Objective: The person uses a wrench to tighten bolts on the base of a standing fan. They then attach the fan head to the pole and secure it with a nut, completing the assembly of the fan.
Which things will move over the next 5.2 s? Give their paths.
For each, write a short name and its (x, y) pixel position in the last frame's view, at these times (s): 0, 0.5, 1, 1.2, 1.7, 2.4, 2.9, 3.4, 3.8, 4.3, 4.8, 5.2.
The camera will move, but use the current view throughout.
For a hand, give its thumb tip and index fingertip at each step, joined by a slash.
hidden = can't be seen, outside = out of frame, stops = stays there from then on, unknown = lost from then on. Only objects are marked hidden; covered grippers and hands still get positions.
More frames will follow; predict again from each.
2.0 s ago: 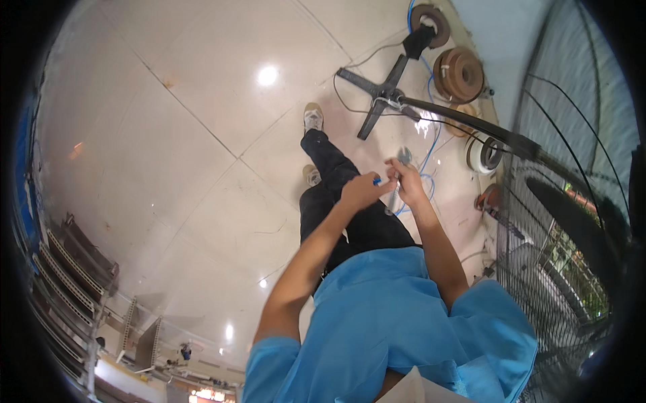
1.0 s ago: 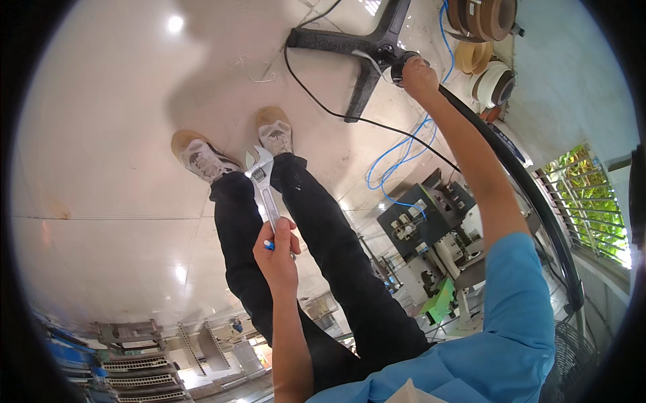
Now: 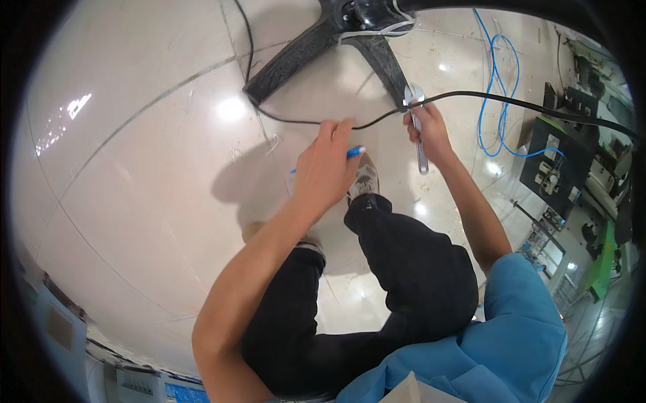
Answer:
silver adjustable wrench: (419, 129) (388, 67) (390, 51) (388, 51) (387, 50) (380, 52) (364, 60) (360, 63) (328, 55) (306, 45) (300, 37) (290, 30)
blue pen: (331, 160) (313, 174) (295, 194) (293, 192) (296, 190) (302, 187) (305, 183) (282, 178) (200, 164) (202, 174) (183, 180) (166, 188)
black power cord: (340, 126) (347, 176) (335, 199) (336, 196) (339, 192) (338, 191) (342, 188) (332, 181) (235, 156) (241, 167) (220, 165) (198, 165)
left hand: (365, 152)/(357, 133) (343, 181)/(341, 173) (318, 200)/(324, 191) (316, 198)/(323, 188) (319, 194)/(323, 185) (320, 188)/(320, 180) (325, 185)/(321, 178) (305, 178)/(303, 169) (230, 153)/(228, 144) (235, 160)/(230, 153) (217, 157)/(215, 150) (209, 150)/(207, 145)
right hand: (408, 101)/(404, 106) (369, 38)/(369, 43) (368, 33)/(367, 39) (365, 31)/(370, 43) (362, 29)/(370, 44) (358, 28)/(363, 44) (351, 28)/(352, 45) (343, 31)/(343, 46) (331, 21)/(324, 33) (327, 14)/(313, 23) (330, 12)/(308, 20) (327, 12)/(305, 15)

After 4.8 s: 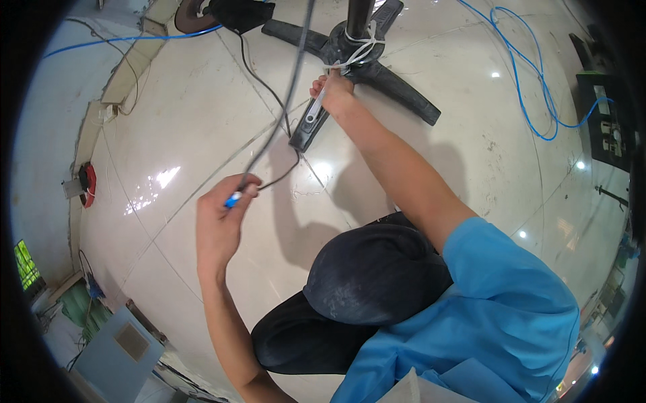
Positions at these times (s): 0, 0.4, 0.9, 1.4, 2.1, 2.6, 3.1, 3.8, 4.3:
silver adjustable wrench: (324, 92) (312, 89) (411, 77) (371, 59) (365, 65) (363, 67) (359, 68) (394, 82) (382, 100)
blue pen: (231, 201) (218, 204) (190, 141) (244, 26) outside outside outside outside (199, 54)
black power cord: (243, 185) (228, 185) (208, 124) (262, 27) outside outside outside (303, 16) (225, 57)
left hand: (251, 186)/(252, 183) (241, 180)/(244, 179) (218, 116)/(224, 122) (279, 13)/outside outside outside outside (336, 4)/(293, 3) (256, 37)/(235, 30)
right hand: (338, 63)/(324, 76) (334, 64)/(317, 73) (397, 69)/(398, 77) (360, 58)/(367, 65) (354, 61)/(361, 70) (351, 62)/(360, 74) (349, 63)/(354, 71) (369, 69)/(376, 80) (363, 77)/(366, 88)

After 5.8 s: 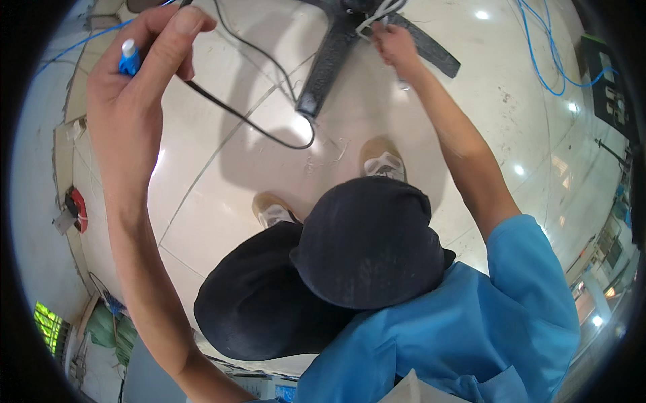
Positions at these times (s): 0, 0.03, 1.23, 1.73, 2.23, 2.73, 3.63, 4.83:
silver adjustable wrench: (394, 55) (397, 55) (343, 47) (356, 54) (357, 56) (344, 49) (345, 49) (389, 93)
blue pen: (129, 62) (124, 69) (117, 85) (108, 108) (111, 86) (110, 89) (108, 90) (251, 74)
black power cord: (177, 55) (177, 59) (227, 49) (227, 67) (215, 69) (222, 64) (220, 64) (333, 125)
left hand: (199, 20)/(203, 31) (191, 24)/(197, 34) (165, 35)/(194, 38) (156, 63)/(170, 51) (166, 40)/(180, 33) (166, 46)/(181, 37) (161, 45)/(175, 38) (295, 84)/(309, 46)
right hand: (372, 22)/(375, 37) (372, 23)/(376, 39) (348, 19)/(342, 30) (353, 23)/(348, 35) (354, 26)/(349, 38) (348, 20)/(342, 35) (352, 28)/(338, 40) (382, 91)/(385, 99)

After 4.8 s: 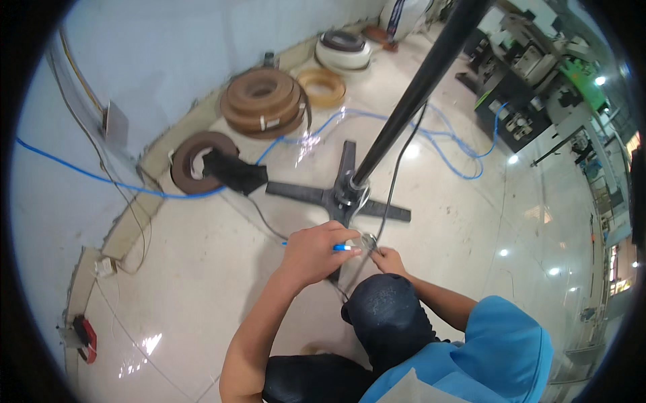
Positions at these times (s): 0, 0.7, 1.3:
silver adjustable wrench: (376, 252) (367, 204) (420, 207)
blue pen: (328, 246) (331, 206) (312, 192)
left hand: (351, 246)/(350, 230) (339, 204)/(330, 188) (324, 198)/(316, 197)
right hand: (372, 252)/(375, 257) (355, 194)/(352, 197) (409, 194)/(407, 202)

